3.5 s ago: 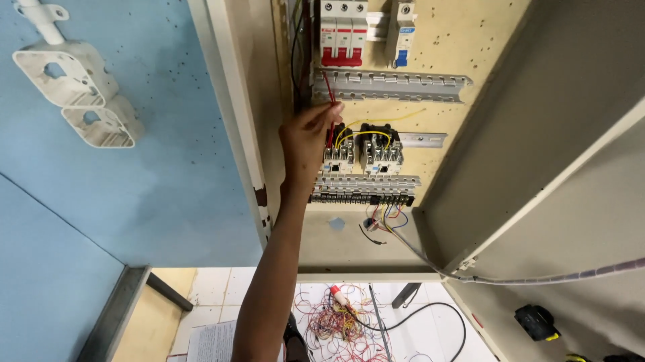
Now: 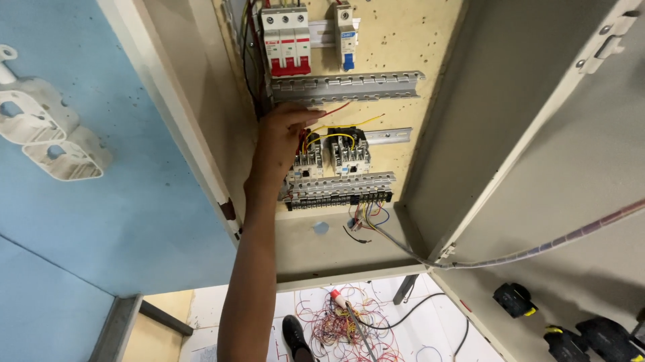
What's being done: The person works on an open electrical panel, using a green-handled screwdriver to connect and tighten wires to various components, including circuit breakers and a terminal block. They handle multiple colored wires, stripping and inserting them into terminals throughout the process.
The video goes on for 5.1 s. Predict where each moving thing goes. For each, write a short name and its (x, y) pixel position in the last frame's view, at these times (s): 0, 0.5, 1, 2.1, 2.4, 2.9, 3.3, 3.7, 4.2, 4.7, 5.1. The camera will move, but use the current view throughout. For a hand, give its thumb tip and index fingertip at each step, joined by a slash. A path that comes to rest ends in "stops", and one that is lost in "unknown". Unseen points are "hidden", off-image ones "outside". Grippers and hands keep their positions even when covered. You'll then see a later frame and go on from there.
green-handled screwdriver: hidden hidden (393, 311) (379, 236) (378, 235) (379, 234) (379, 233) (382, 218) (371, 216) stops
short red wire: (324, 115) (344, 120) hidden hidden hidden hidden hidden hidden hidden hidden hidden
left hand: (312, 112)/(322, 106) (339, 120)/(355, 109) (323, 121)/(325, 124) (328, 127)/(336, 145) (329, 129)/(346, 142) (334, 138)/(344, 147) (331, 136)/(345, 146) (339, 141)/(344, 145) (337, 134)/(346, 144) (338, 130)/(341, 150) (338, 131)/(344, 144)

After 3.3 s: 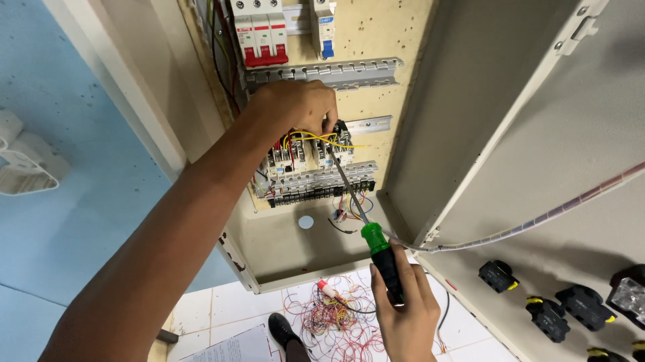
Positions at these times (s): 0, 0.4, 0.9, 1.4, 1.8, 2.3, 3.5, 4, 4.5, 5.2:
green-handled screwdriver: (369, 227) (373, 212) (361, 211) (362, 211) (364, 211) (369, 211) (361, 222) (374, 209) (382, 208) (373, 211)
left hand: (312, 129)/(327, 139) (320, 134)/(325, 138) (318, 126)/(327, 137) (318, 123)/(323, 143) (319, 123)/(325, 136) (332, 130)/(316, 142) (310, 120)/(334, 136) (324, 127)/(337, 117) (331, 128)/(339, 119) (365, 262)/(368, 236)
right hand: (375, 270)/(394, 244) (376, 264)/(378, 233) (378, 268)/(361, 235) (398, 269)/(367, 236) (393, 274)/(367, 235) (373, 254)/(400, 226) (360, 281)/(383, 247) (393, 269)/(396, 243) (386, 250)/(421, 226) (402, 231)/(433, 233)

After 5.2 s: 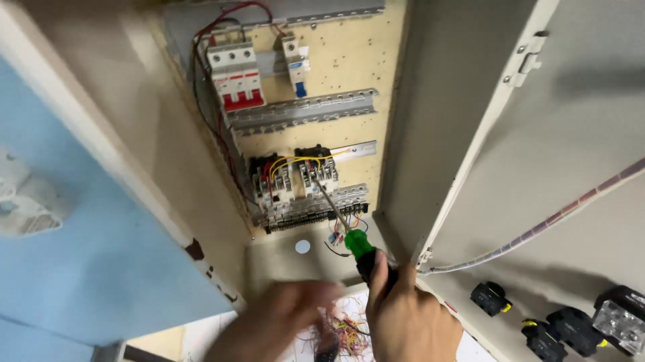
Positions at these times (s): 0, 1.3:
green-handled screwdriver: (354, 237) (355, 254)
left hand: (338, 292)/(344, 264) (347, 262)/(375, 245)
right hand: (381, 258)/(414, 258) (366, 307)/(390, 292)

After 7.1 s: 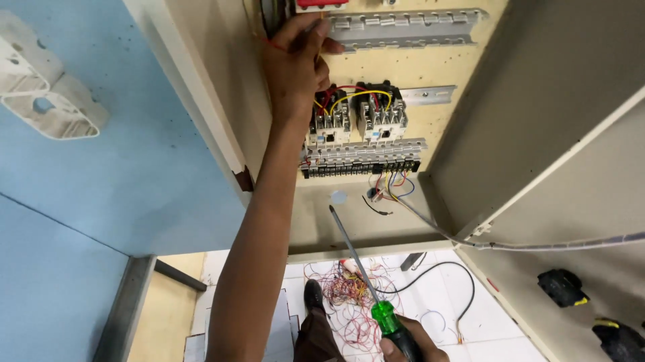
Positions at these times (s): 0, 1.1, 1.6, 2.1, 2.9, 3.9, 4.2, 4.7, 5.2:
green-handled screwdriver: (381, 308) (384, 119) (376, 104) (334, 49) (325, 65) (283, 78) (301, 82) (412, 86) (387, 88)
yellow wire: (321, 60) (290, 49) (290, 48) hidden hidden (247, 25) (250, 29) (258, 25) (269, 26)
red wire: (277, 46) (277, 50) (283, 55) (285, 55) hidden (276, 68) (276, 71) (273, 68) (281, 76)
left hand: (324, 25)/(331, 15) (316, 21)/(323, 15) (321, 34)/(324, 14) (317, 26)/(328, 7) (303, 23)/(319, 10) (297, 27)/(306, 7) (300, 31)/(304, 11) (299, 31)/(309, 16) (308, 48)/(302, 19)
right hand: (385, 342)/(386, 323) (384, 167)/(410, 124) (378, 151)/(406, 96) (332, 83)/(394, 60) (358, 146)/(362, 79) (307, 171)/(313, 110) (309, 140)/(382, 129) (488, 140)/(531, 139) (449, 134)/(499, 123)

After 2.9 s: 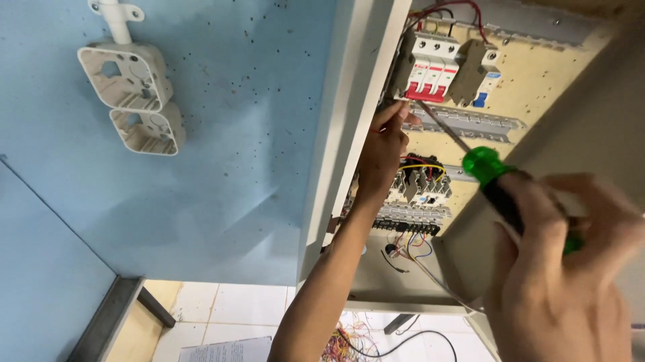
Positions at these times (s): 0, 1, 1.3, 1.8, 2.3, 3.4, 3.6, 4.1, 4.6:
green-handled screwdriver: (478, 160) (450, 165) (454, 167) (530, 185) (505, 181) (553, 184) (561, 193) (559, 202) (536, 202)
yellow wire: hidden (404, 115) (401, 117) (419, 119) (415, 118) (512, 136) stops
red wire: hidden (371, 136) (368, 138) (370, 136) (370, 142) (370, 157) (365, 161) (387, 141) (402, 126)
left hand: (404, 109)/(412, 100) (402, 112)/(407, 97) (401, 114)/(402, 99) (405, 115)/(408, 104) (399, 126)/(398, 104) (367, 161)/(378, 151) (351, 152)/(349, 138) (401, 149)/(404, 141) (409, 137)/(398, 109)
right hand: (499, 225)/(511, 177) (452, 236)/(478, 193) (453, 211)/(523, 216) (604, 239)/(630, 243) (561, 227)/(600, 225) outside outside outside (627, 234)/(617, 240)

